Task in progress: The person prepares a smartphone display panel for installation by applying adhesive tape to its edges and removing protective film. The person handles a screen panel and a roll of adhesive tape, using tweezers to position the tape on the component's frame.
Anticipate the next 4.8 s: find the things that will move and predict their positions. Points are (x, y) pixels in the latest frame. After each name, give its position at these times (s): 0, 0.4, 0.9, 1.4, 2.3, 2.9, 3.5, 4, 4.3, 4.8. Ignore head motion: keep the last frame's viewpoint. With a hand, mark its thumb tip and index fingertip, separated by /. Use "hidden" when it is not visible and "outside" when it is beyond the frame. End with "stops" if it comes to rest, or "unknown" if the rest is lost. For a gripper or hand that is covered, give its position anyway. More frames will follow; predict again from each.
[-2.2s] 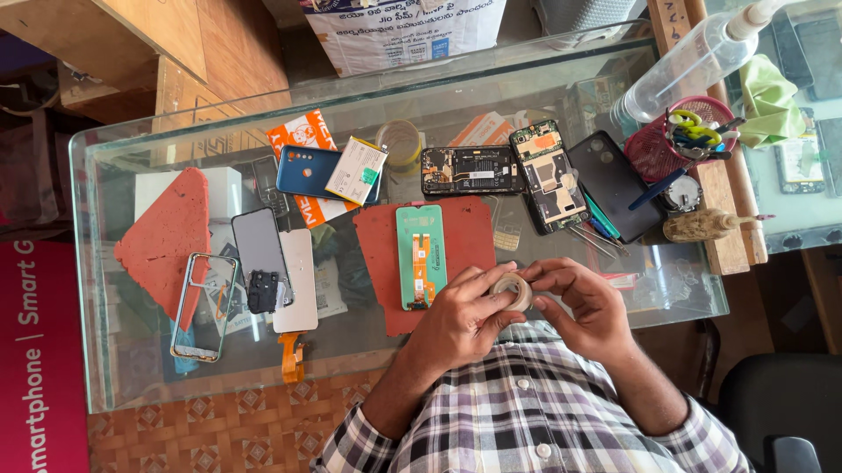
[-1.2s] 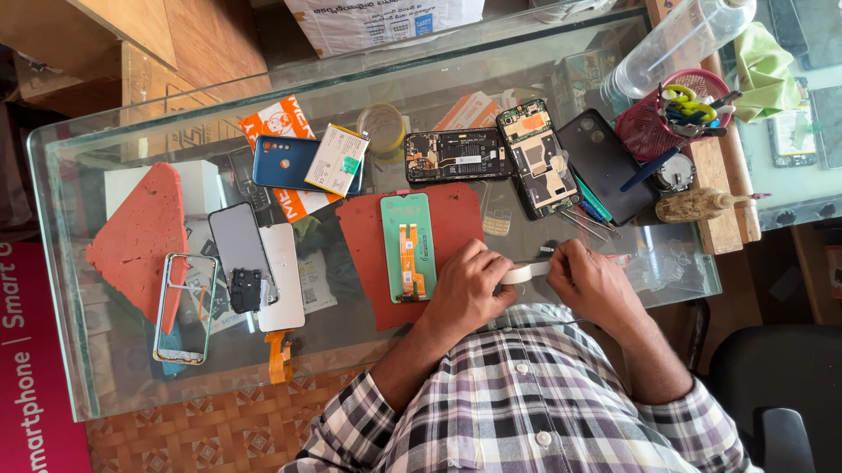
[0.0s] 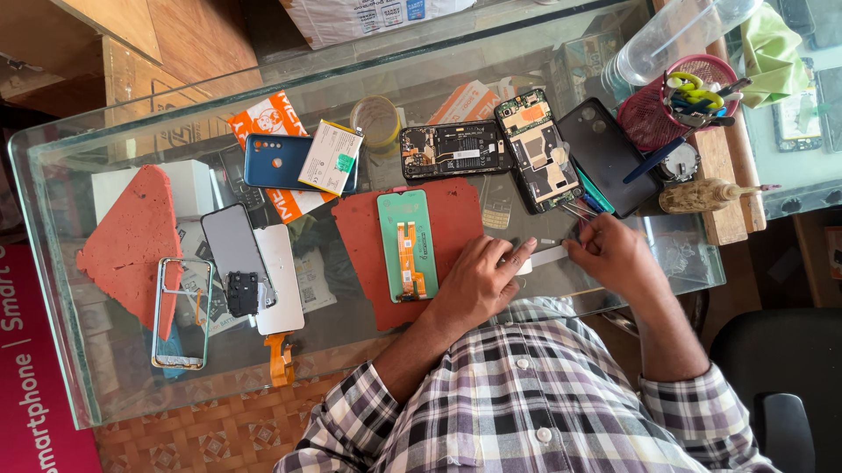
left hand: (515, 284)/(533, 241) (508, 269)/(531, 234) (514, 273)/(534, 243) stops
right hand: (569, 247)/(589, 246) (573, 247)/(584, 244) (569, 283)/(569, 244) (564, 285)/(568, 247) (550, 287)/(539, 254) (540, 287)/(548, 247) (535, 290)/(527, 262) (573, 277)/(566, 246) (569, 278)/(569, 241) (607, 231)/(619, 230)

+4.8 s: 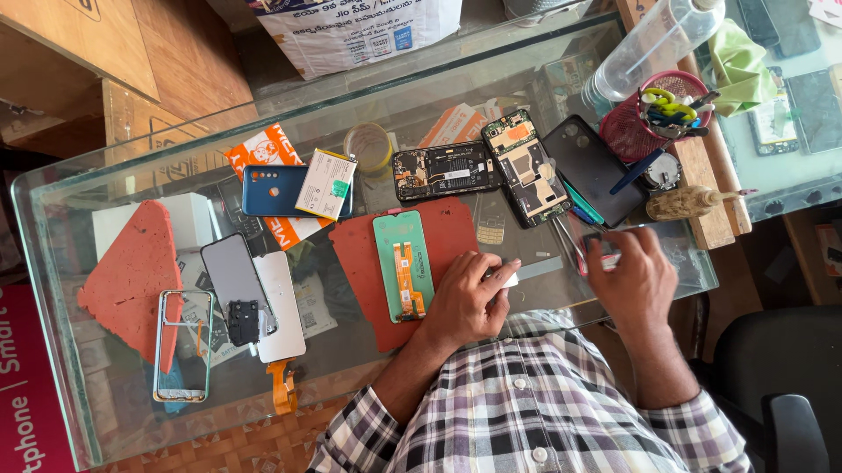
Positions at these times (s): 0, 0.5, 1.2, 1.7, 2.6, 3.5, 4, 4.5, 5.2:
thin metal scalpel: hidden (604, 210) (612, 246) (610, 242) (603, 251) (559, 315) stops
right hand: (595, 241)/(607, 239) (647, 239)/(659, 240) (646, 259)/(668, 259) (616, 243)/(623, 233) (578, 239)/(583, 239) (546, 308)/(539, 285) stops

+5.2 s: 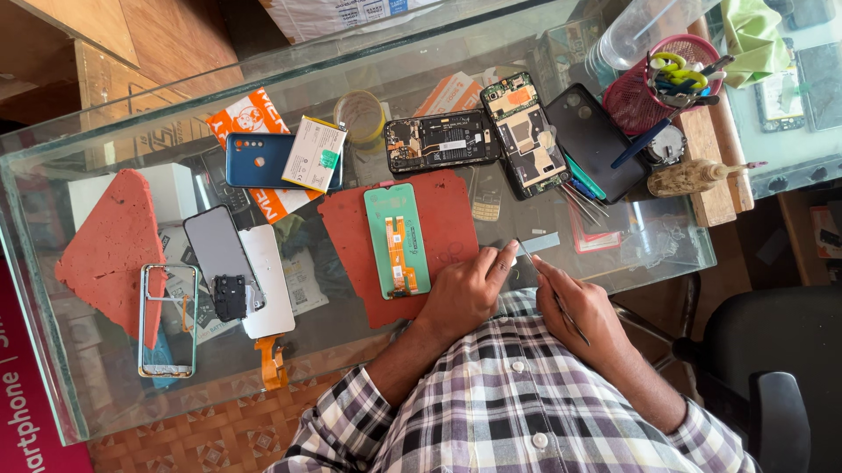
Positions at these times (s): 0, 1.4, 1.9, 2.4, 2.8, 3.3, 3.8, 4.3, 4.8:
white adhesive tape roll: hidden (502, 269) (475, 273) (476, 275) (475, 272) stops
thin metal scalpel: (555, 294) (610, 275) (600, 290) (588, 289) (588, 293) (602, 301) (586, 310) (583, 301) (584, 307)
left hand: (493, 270)/(509, 240) (493, 269)/(498, 262) (503, 272)/(474, 267) (506, 268)/(475, 269) (504, 267)/(475, 268) (501, 261)/(491, 256) stops
right hand: (540, 286)/(535, 261) (598, 272)/(582, 257) (591, 274)/(590, 245) (574, 277)/(569, 252) (573, 281)/(568, 255) (591, 286)/(583, 268) (571, 296)/(569, 269) stops

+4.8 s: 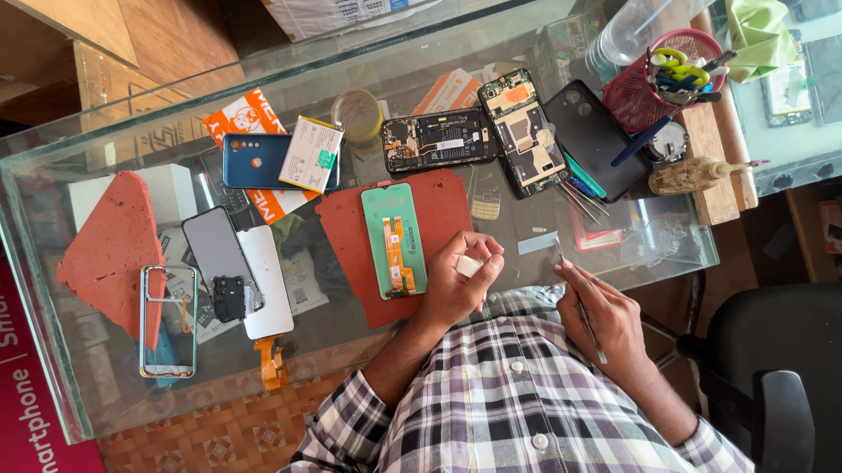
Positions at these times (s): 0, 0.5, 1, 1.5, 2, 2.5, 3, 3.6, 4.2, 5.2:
white adhesive tape roll: (468, 267) (469, 267) (467, 265) (468, 266) (469, 266) (469, 265) (458, 266) (490, 273) (644, 351) hidden
thin metal scalpel: (581, 306) (582, 305) (582, 301) (579, 298) (574, 287) (602, 279) (581, 310) (521, 300) (653, 333) hidden
left hand: (497, 261)/(487, 258) (498, 260)/(488, 259) (498, 260)/(487, 256) (497, 260)/(487, 257) (498, 259)/(487, 256) (501, 260)/(497, 253) (491, 255)/(494, 257) (475, 246)/(485, 246) (463, 253)/(452, 240) (479, 266)/(480, 264)
right hand: (567, 290)/(566, 267) (568, 290)/(566, 267) (570, 287)/(568, 263) (569, 285)/(564, 263) (566, 278)/(559, 257) (590, 259)/(588, 250) (557, 294)/(545, 290) (492, 298)/(500, 271) (640, 348)/(637, 332) (583, 302)/(597, 304)

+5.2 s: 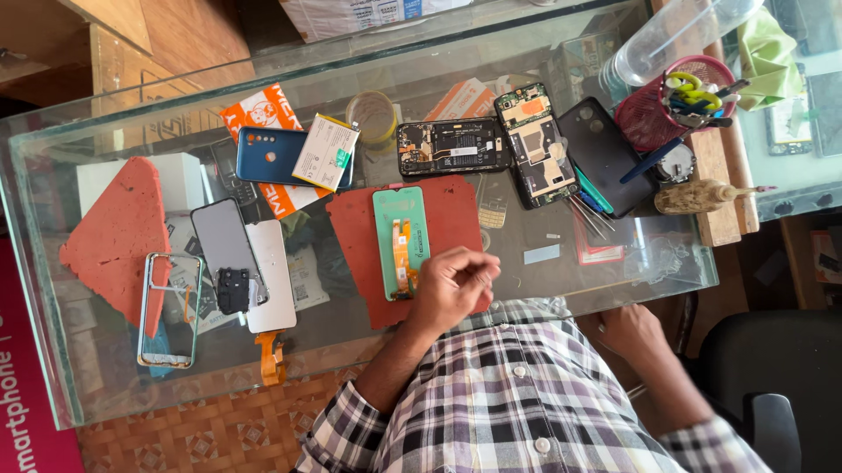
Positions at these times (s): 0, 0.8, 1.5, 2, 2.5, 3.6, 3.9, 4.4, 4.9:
short strip of white tape: (542, 254) (542, 254) (542, 254) (542, 254) (542, 254) (546, 256) (543, 260) (501, 319) (508, 310)
thin metal scalpel: hidden (612, 223) (581, 259) stops
left hand: (494, 270)/(495, 268) (459, 251)/(435, 244) (414, 239)/(371, 220) (400, 232)/(373, 219) (396, 232)/(374, 219) (421, 235)/(376, 216) (437, 237)/(378, 212) (472, 264)/(511, 307) (498, 298)/(508, 275)
right hand: (587, 314)/(601, 317) (602, 274)/(578, 247) (562, 261)/(565, 249) (563, 264)/(565, 256) (560, 269)/(564, 262) (558, 250)/(582, 251) (558, 274)/(571, 270) (515, 315)/(527, 302) (521, 302)/(533, 300)

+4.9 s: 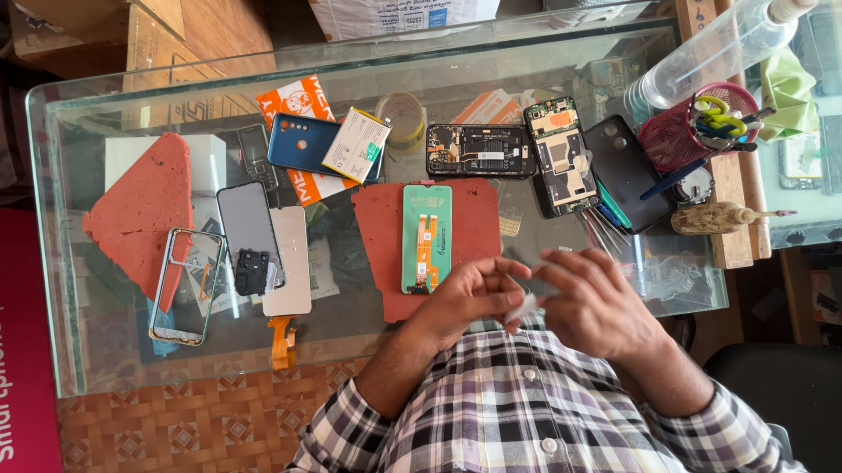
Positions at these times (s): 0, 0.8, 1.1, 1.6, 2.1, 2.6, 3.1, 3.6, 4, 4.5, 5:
short strip of white tape: (521, 309) (523, 265) (522, 266) (519, 268) (515, 262) (525, 267) (536, 260) (529, 272) (532, 248) (511, 248) (507, 260)
green-backed display panel with orange flex cable: (426, 239) (426, 239) (426, 240) (435, 237) (436, 240) (459, 272) (488, 245) (478, 246) (437, 264) (418, 300) (418, 297)
left hand: (514, 295)/(524, 275) (450, 242)/(409, 224) (454, 258)/(403, 237) (452, 267)/(411, 227) (426, 252)/(411, 224) (435, 265)/(430, 227) (445, 270)/(425, 216) (406, 238)/(398, 208) (383, 227)/(383, 219) (406, 235)/(403, 230) (407, 233)/(403, 226)
right hand: (536, 301)/(549, 299) (527, 276)/(527, 271) (527, 275)/(525, 267) (522, 276)/(521, 269) (519, 270)/(516, 265) (528, 275)/(524, 269) (539, 265)/(542, 264) (534, 273)/(537, 274) (534, 249)/(531, 249) (522, 261)/(510, 246) (513, 276)/(504, 261)

